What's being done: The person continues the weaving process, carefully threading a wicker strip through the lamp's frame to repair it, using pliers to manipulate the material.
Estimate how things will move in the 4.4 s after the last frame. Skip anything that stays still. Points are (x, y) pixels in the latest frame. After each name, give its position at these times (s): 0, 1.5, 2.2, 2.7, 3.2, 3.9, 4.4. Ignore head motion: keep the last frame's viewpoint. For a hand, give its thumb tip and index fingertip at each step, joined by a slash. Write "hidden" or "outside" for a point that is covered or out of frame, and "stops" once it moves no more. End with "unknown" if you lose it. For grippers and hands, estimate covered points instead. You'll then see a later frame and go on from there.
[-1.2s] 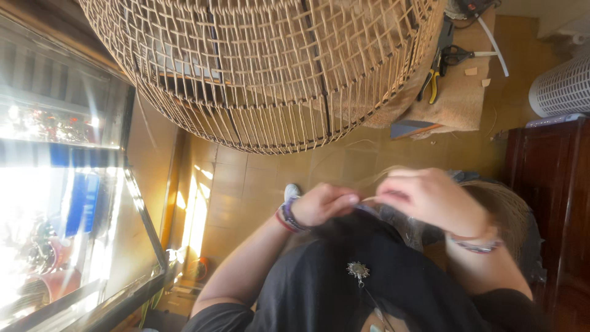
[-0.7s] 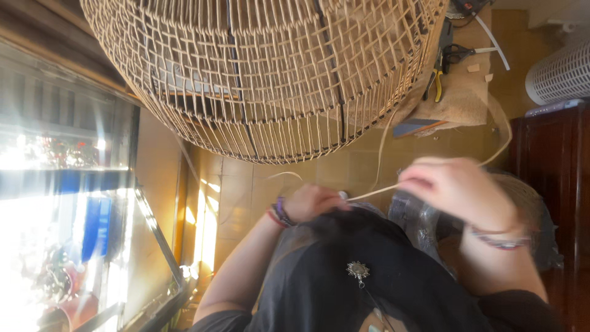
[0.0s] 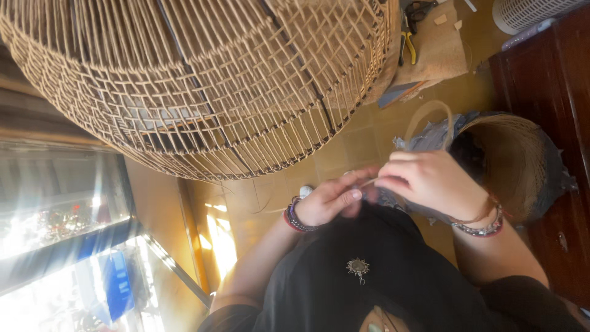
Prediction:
thin wicker strip: (369, 183) hidden (412, 48) (328, 169) (161, 220) (120, 165) (115, 153)
yellow and black needle-nose pliers: (407, 41) (407, 41) (417, 52) (337, 176) (252, 199) (172, 183) (147, 181)
left hand: (357, 194)/(374, 169) (428, 86)/(422, 87) (404, 68)/(413, 77) (333, 170)/(335, 167) (160, 233)/(160, 218) (109, 154)/(104, 158) (112, 147)/(106, 149)
right hand: (379, 183)/(386, 181) (433, 69)/(441, 71) (424, 60)/(433, 56) (352, 199)/(330, 182) (269, 229)/(256, 223) (183, 212)/(168, 202) (143, 212)/(143, 201)

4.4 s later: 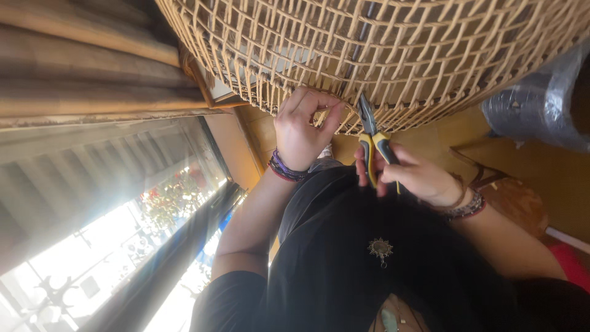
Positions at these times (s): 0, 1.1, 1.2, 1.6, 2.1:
thin wicker strip: (348, 108) (376, 134) (378, 133) (377, 130) (318, 147)
yellow and black needle-nose pliers: (374, 139) (418, 146) (418, 144) (441, 134) (457, 141)
left hand: (341, 101)/(336, 103) (369, 108)/(365, 110) (369, 102)/(364, 106) (387, 107)/(354, 95) (408, 104)/(402, 106)
right hand: (381, 178)/(361, 164) (423, 173)/(399, 164) (426, 171)/(397, 162) (447, 156)/(450, 152) (463, 168)/(434, 158)

